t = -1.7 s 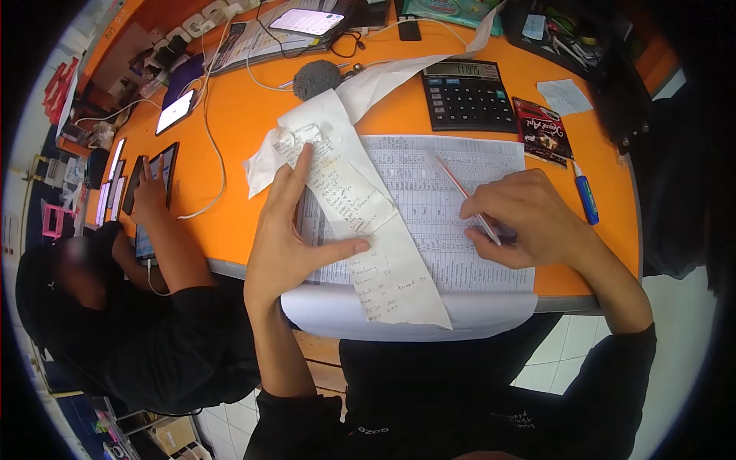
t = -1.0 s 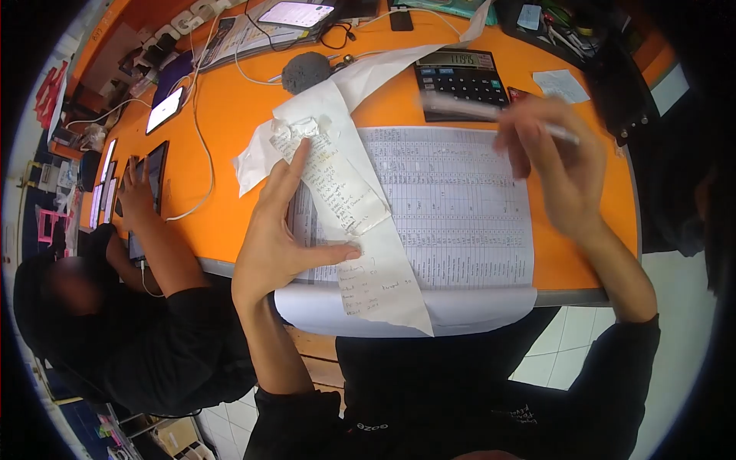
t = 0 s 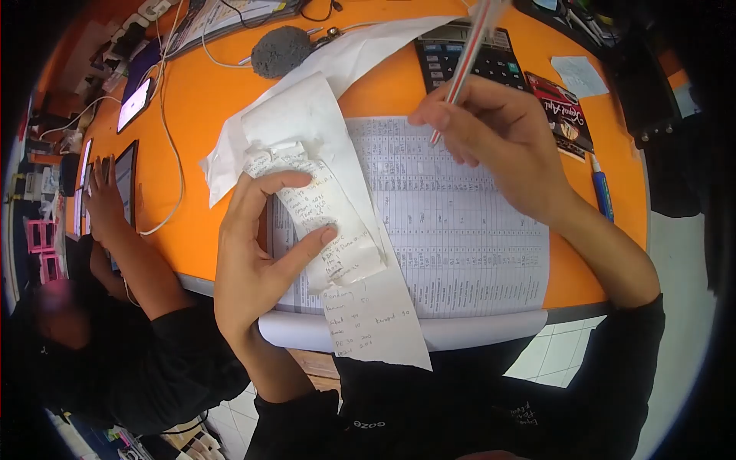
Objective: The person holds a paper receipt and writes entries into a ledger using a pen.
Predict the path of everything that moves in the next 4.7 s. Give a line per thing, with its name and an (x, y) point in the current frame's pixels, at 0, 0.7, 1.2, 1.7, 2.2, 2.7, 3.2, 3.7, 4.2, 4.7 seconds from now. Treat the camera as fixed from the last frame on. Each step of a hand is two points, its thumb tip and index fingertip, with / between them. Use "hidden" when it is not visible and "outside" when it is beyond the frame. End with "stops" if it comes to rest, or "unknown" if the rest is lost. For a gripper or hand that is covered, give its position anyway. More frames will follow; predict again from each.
clear pen with red stripes: (465, 63) (512, 113) (502, 108) (516, 110) (516, 123) (522, 144) (518, 184) (516, 181) (480, 253) (445, 283)
long handwritten paper receipt strip: (343, 221) (341, 222) (337, 228) (340, 227) (332, 227) stops
left hand: (329, 236)/(307, 184) (332, 246)/(314, 177) (325, 256)/(307, 168) (316, 257)/(315, 169) (302, 261)/(306, 165) (302, 258)/(312, 166) (301, 258)/(313, 166) (307, 259)/(307, 168) (328, 260)/(304, 160) (314, 252)/(280, 152)
right hand: (434, 125)/(414, 130) (422, 140)/(458, 139) (421, 128)/(458, 134) (423, 134)/(453, 135) (433, 145)/(468, 150) (436, 174)/(470, 181) (432, 226)/(472, 227) (431, 234)/(471, 233) (411, 258)/(405, 241) (407, 294)/(386, 283)

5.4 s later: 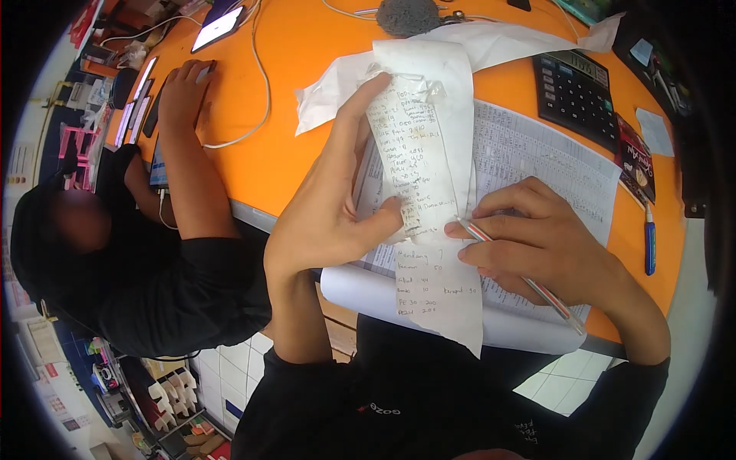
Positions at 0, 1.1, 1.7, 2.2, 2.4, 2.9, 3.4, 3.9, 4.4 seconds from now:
left hand: (391, 204)/(389, 79) (379, 199)/(366, 69) (379, 193)/(363, 69) (389, 195)/(374, 72) (396, 231)/(390, 90) (392, 251)/(395, 103) (399, 247)/(397, 105) (397, 249)/(396, 105) (387, 249)/(397, 107)

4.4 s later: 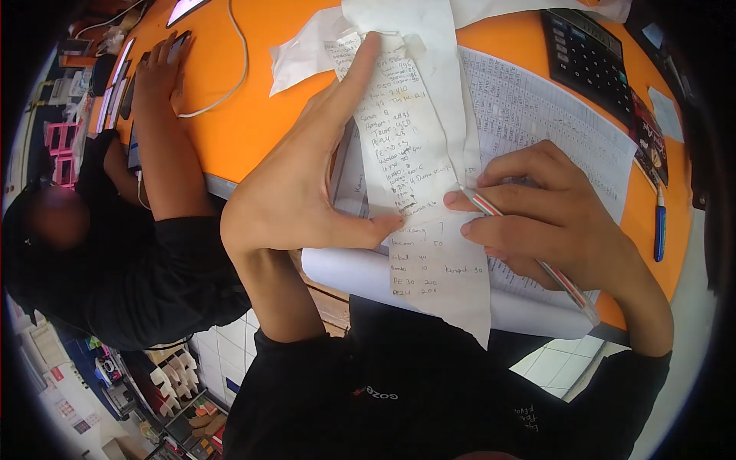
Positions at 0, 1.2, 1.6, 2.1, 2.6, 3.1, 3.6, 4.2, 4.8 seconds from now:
left hand: (378, 221)/(388, 56) (406, 204)/(380, 40) (389, 192)/(346, 70) (387, 186)/(330, 75) (388, 187)/(319, 75) (381, 185)/(349, 111) (381, 194)/(348, 99) (376, 208)/(344, 83) (349, 189)/(312, 64)

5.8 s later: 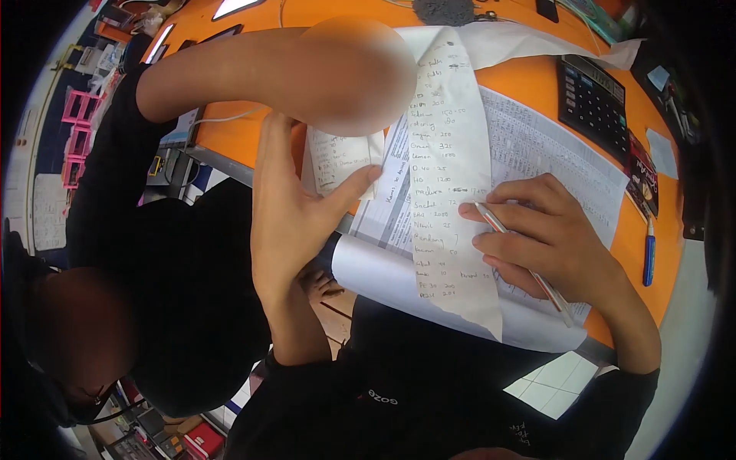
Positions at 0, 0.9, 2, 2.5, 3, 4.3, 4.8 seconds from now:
clear pen with red stripes: (523, 262) (527, 266) (548, 271) (612, 139) (623, 187) (612, 214) (623, 193)
long handwritten paper receipt strip: (449, 172) (455, 170) (463, 160) (457, 144) (450, 175) (450, 176) (453, 169)
left hand: (373, 174)/(324, 108) (408, 165)/(413, 117) (428, 195)/(449, 130) (423, 208)/(441, 160) (414, 235)/(438, 154) (417, 241)/(442, 153) (423, 243)/(444, 155)
right hand: (494, 259)/(486, 246) (495, 266)/(496, 254) (503, 268)/(504, 258) (616, 108)/(588, 127) (542, 198)/(573, 194) (524, 233)/(566, 240) (547, 189)/(576, 206)

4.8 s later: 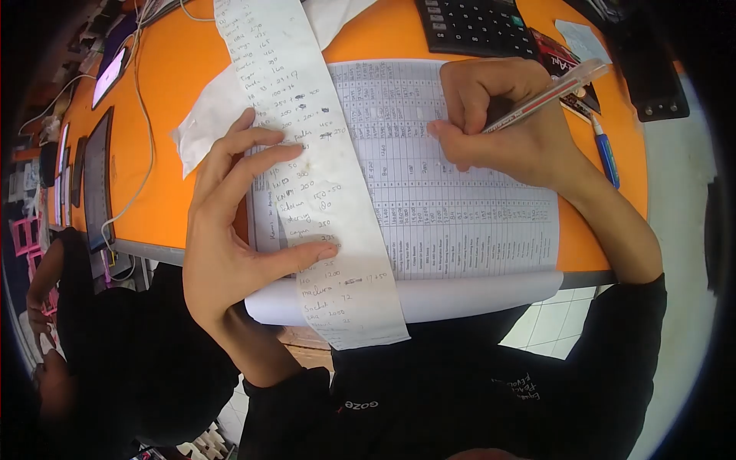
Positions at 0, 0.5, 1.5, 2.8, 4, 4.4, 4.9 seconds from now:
clear pen with red stripes: (538, 103) (530, 77) (512, 54) (513, 50) (512, 50) (513, 49) (520, 58)
long handwritten paper receipt strip: (317, 167) (290, 149) (307, 150) hidden (314, 145) (313, 150) (309, 155)
right hand: (432, 141)/(480, 144) (432, 102)/(481, 109) (426, 83)/(469, 84) (423, 68)/(468, 78) (426, 65)/(473, 75) stops

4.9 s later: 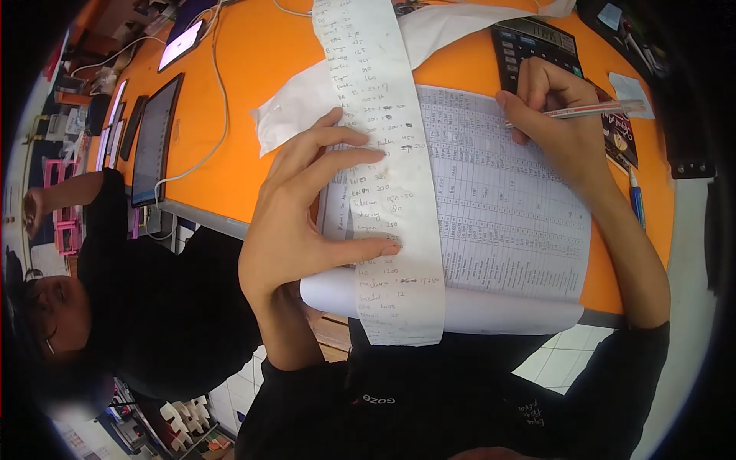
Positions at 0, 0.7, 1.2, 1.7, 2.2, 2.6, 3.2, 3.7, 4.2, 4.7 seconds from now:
clear pen with red stripes: (577, 112) (576, 121) (563, 141) (553, 139) (565, 117) (582, 107) stops
left hand: (382, 245)/(376, 165) (375, 230)/(376, 164) (380, 232)/(379, 166) (382, 231)/(380, 165) (379, 230)/(379, 165) (379, 239)/(378, 164) (383, 240)/(354, 136) (386, 241)/(328, 101) (362, 225)/(364, 130) (363, 224)/(378, 153)
right hand: (498, 99)/(539, 118) (497, 103)/(534, 120) (495, 112)/(527, 115) (500, 105)/(517, 104) (503, 91)/(513, 90) (499, 92)/(530, 108) (500, 92)/(528, 114) (500, 93)/(527, 115) (498, 94)/(532, 107) (497, 97)/(529, 105)

